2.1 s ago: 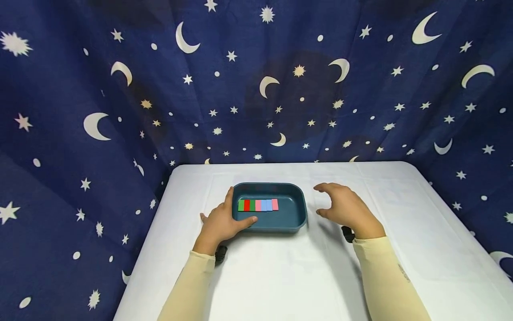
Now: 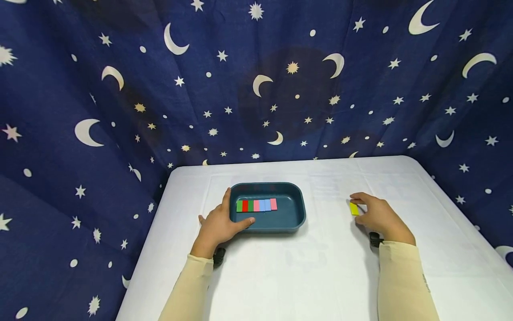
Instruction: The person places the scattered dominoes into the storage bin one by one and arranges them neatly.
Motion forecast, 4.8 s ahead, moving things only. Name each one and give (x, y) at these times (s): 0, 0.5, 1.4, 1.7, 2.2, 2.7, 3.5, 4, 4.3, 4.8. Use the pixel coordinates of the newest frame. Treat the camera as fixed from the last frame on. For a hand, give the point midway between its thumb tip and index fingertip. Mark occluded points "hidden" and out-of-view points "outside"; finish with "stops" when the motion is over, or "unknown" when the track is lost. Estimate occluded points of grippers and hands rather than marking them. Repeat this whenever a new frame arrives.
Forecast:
yellow domino: (354, 209) (354, 209) (352, 207) (348, 208) (324, 189) (287, 179) (270, 198) (277, 202) stops
right hand: (363, 209) (362, 208) (360, 205) (354, 206) (330, 186) (292, 176) (276, 196) (283, 197) (282, 200) (281, 203)

